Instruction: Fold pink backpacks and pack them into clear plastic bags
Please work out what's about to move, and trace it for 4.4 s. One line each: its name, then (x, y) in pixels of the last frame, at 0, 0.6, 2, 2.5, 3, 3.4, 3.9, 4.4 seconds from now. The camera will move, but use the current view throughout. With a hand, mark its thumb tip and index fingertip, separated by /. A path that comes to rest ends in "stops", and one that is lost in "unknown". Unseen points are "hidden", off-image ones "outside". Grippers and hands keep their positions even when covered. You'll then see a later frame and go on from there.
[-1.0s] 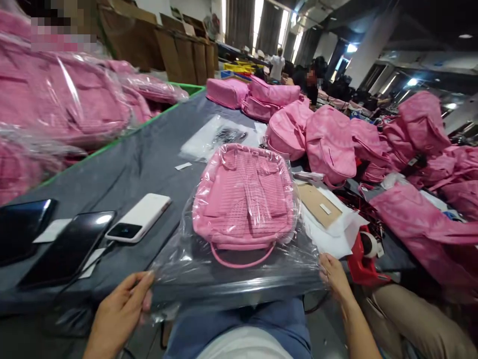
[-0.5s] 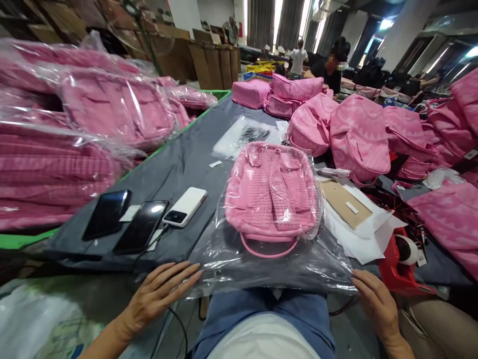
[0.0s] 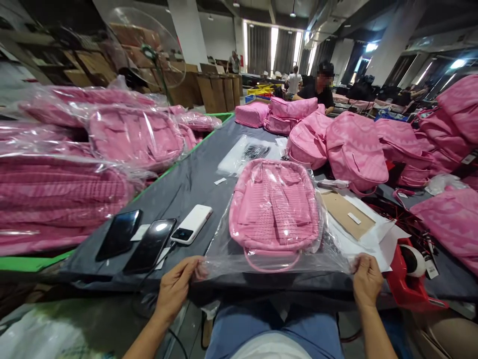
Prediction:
clear plastic bag: (274, 219) (275, 222) (264, 219) (261, 217) (262, 218) (273, 218) stops
piece of clear tape: hidden hidden (447, 302) (423, 286) (391, 309) (299, 276) (292, 233) hidden
left hand: (197, 260)/(205, 262) (262, 273)/(261, 265) (258, 245)/(258, 246) (247, 242)/(254, 246) (252, 242)/(253, 245) (263, 239)/(258, 249) stops
right hand: (361, 255)/(353, 260) (354, 251)/(346, 254) (457, 304)/(459, 317) (427, 283)/(424, 292) (394, 309)/(394, 328) (300, 272)/(310, 278) (292, 238)/(299, 234) (286, 256)/(296, 246)

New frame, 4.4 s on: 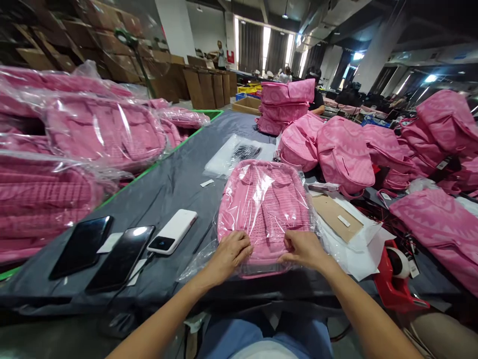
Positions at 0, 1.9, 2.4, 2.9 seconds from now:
piece of clear tape: hidden (421, 302) (427, 311) (316, 285)
right hand: (278, 262)/(288, 251) (437, 303)/(424, 306) (437, 310)/(431, 319) (313, 299)/(316, 308)

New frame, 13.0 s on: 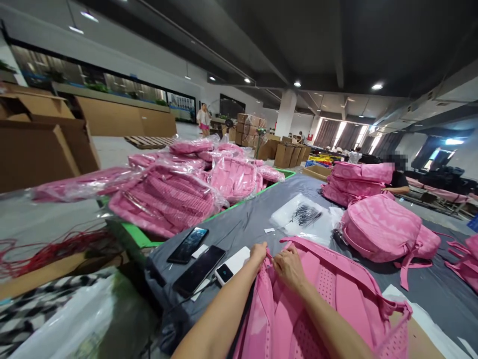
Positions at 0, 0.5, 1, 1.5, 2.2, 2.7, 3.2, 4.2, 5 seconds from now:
pink backpack: (321, 309) (317, 299) (314, 319) (324, 331) (320, 315) (318, 320) (318, 324) (311, 330) (312, 296)
left hand: (268, 241)/(265, 243) (276, 231)/(272, 237) (289, 232)/(282, 229) (321, 252)/(309, 252) (372, 308)/(373, 313) (386, 322)/(392, 303) (446, 358)/(455, 341) unknown
right hand: (272, 259)/(272, 270) (275, 247)/(273, 228) (301, 279)/(294, 278) outside (380, 303)/(387, 314) (434, 333)/(428, 336) (434, 357)/(444, 354) (336, 269)/(336, 254) (342, 273)/(338, 261)

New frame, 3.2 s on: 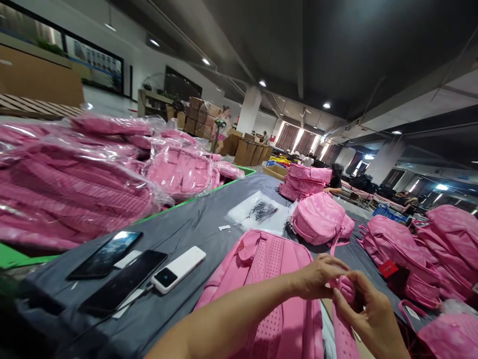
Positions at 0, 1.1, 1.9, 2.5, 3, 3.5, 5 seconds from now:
pink backpack: (265, 299) (261, 312) (264, 282) (256, 350) (256, 316) (259, 306) (257, 297)
right hand: (335, 294)/(342, 291) (285, 255)/(287, 243) (290, 257)/(288, 248) (284, 288)/(282, 277) (277, 258)/(280, 256) (293, 261)/(291, 250) (256, 301)/(251, 287)

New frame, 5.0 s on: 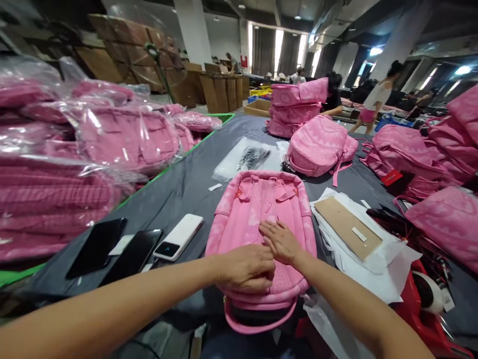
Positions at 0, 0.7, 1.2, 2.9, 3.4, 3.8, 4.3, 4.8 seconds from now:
pink backpack: (261, 239) (265, 239) (263, 233) (261, 233) (256, 221) (253, 222) (257, 223) (248, 266)
clear plastic bag: (249, 160) (249, 160) (249, 160) (249, 160) (249, 160) (246, 161) (244, 160) (258, 230)
left hand: (272, 278)/(270, 279) (268, 241)/(271, 225) (263, 238)/(271, 226) (280, 222)/(276, 204) (279, 227)/(275, 204) (280, 224)/(275, 203) (279, 223)/(277, 200) (287, 275)/(281, 244)
right hand: (263, 241)/(256, 231) (257, 319)/(255, 303) (255, 287)/(254, 285) unknown

